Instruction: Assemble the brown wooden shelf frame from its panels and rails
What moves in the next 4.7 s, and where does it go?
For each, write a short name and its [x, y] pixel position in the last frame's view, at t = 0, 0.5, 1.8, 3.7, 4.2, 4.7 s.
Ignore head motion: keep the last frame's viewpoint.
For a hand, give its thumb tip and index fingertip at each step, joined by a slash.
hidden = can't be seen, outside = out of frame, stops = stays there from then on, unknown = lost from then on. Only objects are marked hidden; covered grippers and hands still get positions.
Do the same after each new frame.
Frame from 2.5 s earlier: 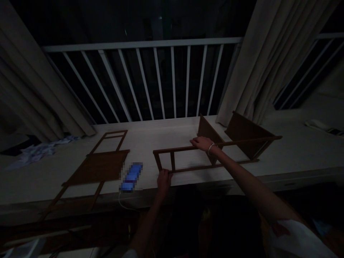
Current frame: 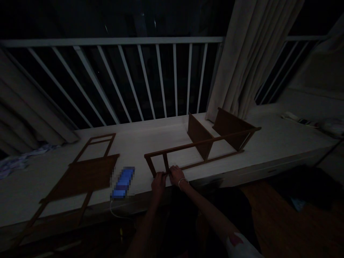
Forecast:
brown wooden shelf panel: [82, 177] [82, 177] [82, 177] hidden hidden [80, 161]

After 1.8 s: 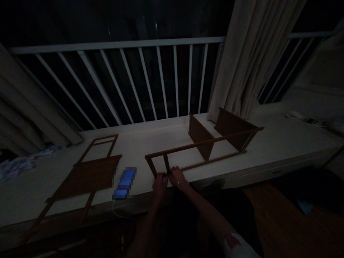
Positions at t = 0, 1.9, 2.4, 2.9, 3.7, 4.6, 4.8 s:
brown wooden shelf panel: [87, 178] hidden hidden [83, 161] [142, 150] [156, 145] [158, 144]

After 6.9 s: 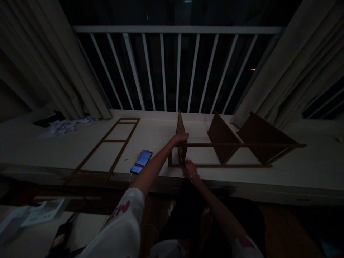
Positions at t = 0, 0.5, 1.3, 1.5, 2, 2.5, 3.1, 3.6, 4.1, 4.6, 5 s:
left hand: [189, 134]/[186, 138] [189, 134]/[186, 138] [189, 134]/[186, 138] [189, 134]/[187, 138] [189, 134]/[186, 135] [187, 135]/[184, 123] [193, 137]/[190, 139] [193, 143]/[187, 140] [194, 142]/[187, 141] [196, 146]/[188, 145] [195, 149]/[187, 148]

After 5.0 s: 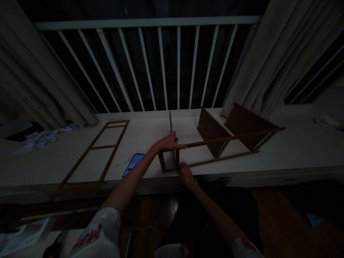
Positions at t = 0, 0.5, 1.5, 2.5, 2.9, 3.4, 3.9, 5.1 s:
right hand: [178, 170]/[178, 167] [179, 172]/[179, 168] [179, 173]/[179, 167] [179, 174]/[179, 168] [179, 175]/[179, 169] [179, 175]/[179, 169] [179, 176]/[180, 167] [174, 185]/[173, 183]

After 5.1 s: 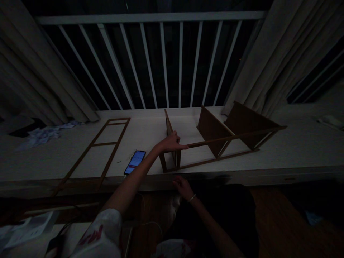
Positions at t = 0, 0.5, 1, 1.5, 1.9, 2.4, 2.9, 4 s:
right hand: [175, 182]/[174, 180] [175, 184]/[174, 181] [178, 179]/[176, 179] [178, 176]/[176, 176] [178, 175]/[176, 176] stops

